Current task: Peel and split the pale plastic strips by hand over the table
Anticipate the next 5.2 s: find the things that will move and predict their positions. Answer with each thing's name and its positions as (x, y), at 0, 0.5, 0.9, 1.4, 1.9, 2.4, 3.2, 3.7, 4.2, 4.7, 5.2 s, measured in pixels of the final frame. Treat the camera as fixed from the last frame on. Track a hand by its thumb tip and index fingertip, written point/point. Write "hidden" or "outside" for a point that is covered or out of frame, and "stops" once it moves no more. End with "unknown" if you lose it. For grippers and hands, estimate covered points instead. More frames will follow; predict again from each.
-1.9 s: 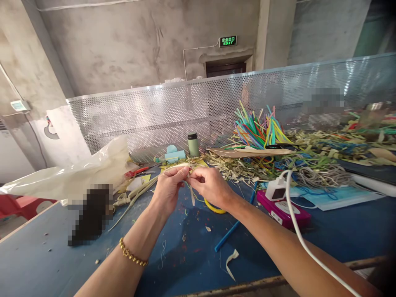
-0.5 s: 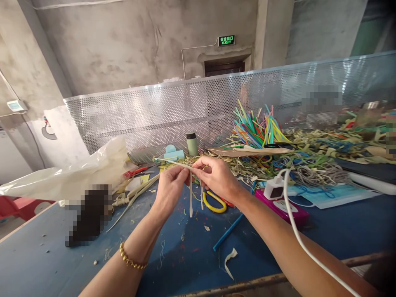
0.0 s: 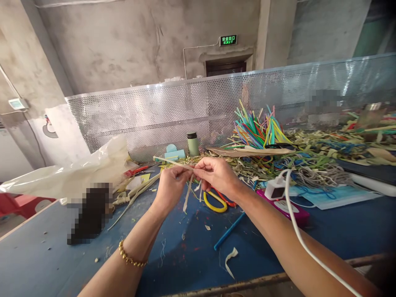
left hand: (193, 171)/(197, 176) (194, 171)/(194, 177) (195, 170)/(195, 176) (202, 182)/(200, 188) (204, 184)/(202, 186) (196, 178)/(195, 182) (191, 172)/(191, 173) (195, 172)/(193, 172) (193, 170)/(192, 173) (190, 166)/(187, 171) (201, 173)/(200, 184)
right hand: (193, 170)/(196, 174) (195, 170)/(197, 173) (193, 168)/(198, 172) (193, 176)/(196, 179) (191, 177)/(194, 180) (196, 176)/(197, 178) (199, 163)/(201, 169) (196, 175)/(202, 182) (193, 176)/(199, 185) (193, 169)/(199, 180) (196, 170)/(197, 173)

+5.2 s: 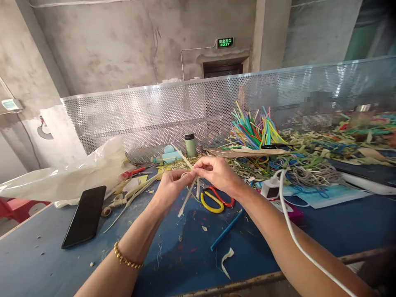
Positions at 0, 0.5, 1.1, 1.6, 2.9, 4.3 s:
bunch of pale thin strips: (194, 173) (191, 172) (191, 173) (191, 175) (186, 171) (194, 176)
left hand: (197, 174)/(196, 185) (196, 175)/(199, 178) (192, 175)/(192, 178) (193, 175)/(190, 178) (189, 170)/(188, 173) (200, 180)/(200, 185)
right hand: (192, 171)/(193, 174) (190, 169)/(191, 171) (191, 168)/(190, 171) (194, 170)/(194, 173) (189, 174)/(194, 182) (190, 170)/(192, 172)

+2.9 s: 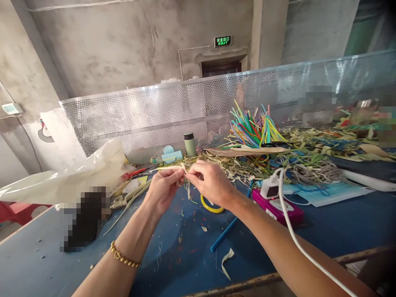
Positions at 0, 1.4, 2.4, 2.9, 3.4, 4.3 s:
bunch of pale thin strips: (184, 172) (192, 176) (186, 174) (188, 174) (184, 173) (184, 176)
left hand: (187, 171)/(186, 173) (199, 181)/(198, 185) (189, 175)/(187, 181) (187, 176)/(186, 176) (183, 170)/(182, 170) (183, 171)/(180, 172)
right hand: (188, 174)/(193, 183) (189, 171)/(190, 172) (188, 173)/(188, 175) (194, 171)/(194, 177) (190, 170)/(193, 179) (188, 184)/(191, 191)

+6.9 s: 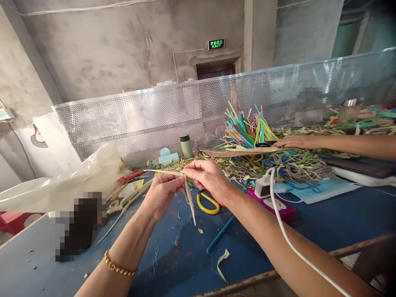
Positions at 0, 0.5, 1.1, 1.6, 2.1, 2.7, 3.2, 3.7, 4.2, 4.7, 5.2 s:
bunch of pale thin strips: (185, 177) (190, 187) (187, 179) (186, 176) (182, 179) (181, 179) (182, 180) (179, 179) (178, 176) stops
left hand: (187, 178)/(187, 185) (194, 189)/(188, 197) (188, 181)/(190, 186) (187, 180)/(186, 183) (184, 179)/(182, 185) (182, 178)/(180, 186) (183, 182)/(185, 182) (183, 183)/(182, 183) (183, 178)/(184, 180) (183, 175)/(185, 176) (182, 173)/(183, 177)

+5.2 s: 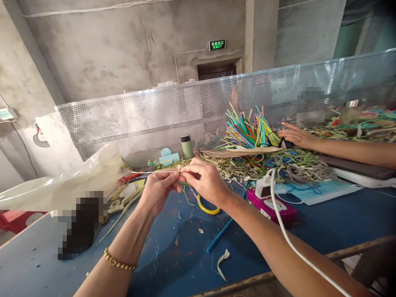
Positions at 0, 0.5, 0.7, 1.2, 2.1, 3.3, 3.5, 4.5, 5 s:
bunch of pale thin strips: (179, 173) (182, 172) (185, 175) (184, 174) (185, 174) (187, 178) (188, 178) (182, 177) (183, 177)
left hand: (183, 173)/(184, 177) (183, 173)/(185, 181) (187, 176)/(186, 189) (188, 176)/(188, 183) (186, 176)/(189, 178) (189, 181)/(188, 184) (191, 181)/(190, 185) (184, 176)/(184, 179) (182, 180)/(185, 174)
right hand: (184, 173)/(180, 177) (185, 167)/(189, 179) (183, 170)/(185, 175) (182, 172)/(187, 177) (183, 170)/(189, 175) (186, 165)/(187, 167) (186, 165)/(187, 165) (184, 173)/(179, 175) (184, 173)/(178, 174)

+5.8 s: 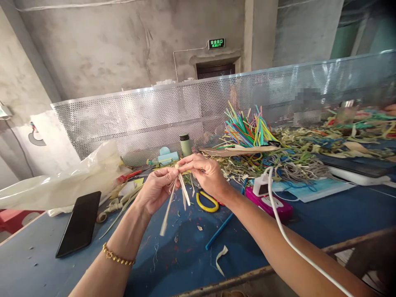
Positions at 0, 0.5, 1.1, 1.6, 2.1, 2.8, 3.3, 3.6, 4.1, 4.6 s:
bunch of pale thin strips: (178, 177) (181, 178) (182, 182) (180, 182) (172, 184) (181, 174) (182, 175) (183, 175) (179, 177) (177, 178)
left hand: (180, 171)/(178, 177) (184, 174)/(183, 173) (185, 180)/(184, 185) (183, 178)/(180, 185) (178, 176)/(175, 178) (180, 175)/(178, 176) (181, 173)/(181, 176) (185, 176)/(182, 179) (179, 174)/(177, 177) (177, 175)/(175, 179)
right hand: (188, 165)/(178, 173) (183, 168)/(181, 173) (185, 180)/(185, 183) (182, 180)/(191, 187) (177, 181)/(175, 183) (180, 172)/(181, 175) (181, 173)/(186, 172) (182, 173)/(187, 172) (181, 178)/(180, 177) (179, 179)/(179, 182)

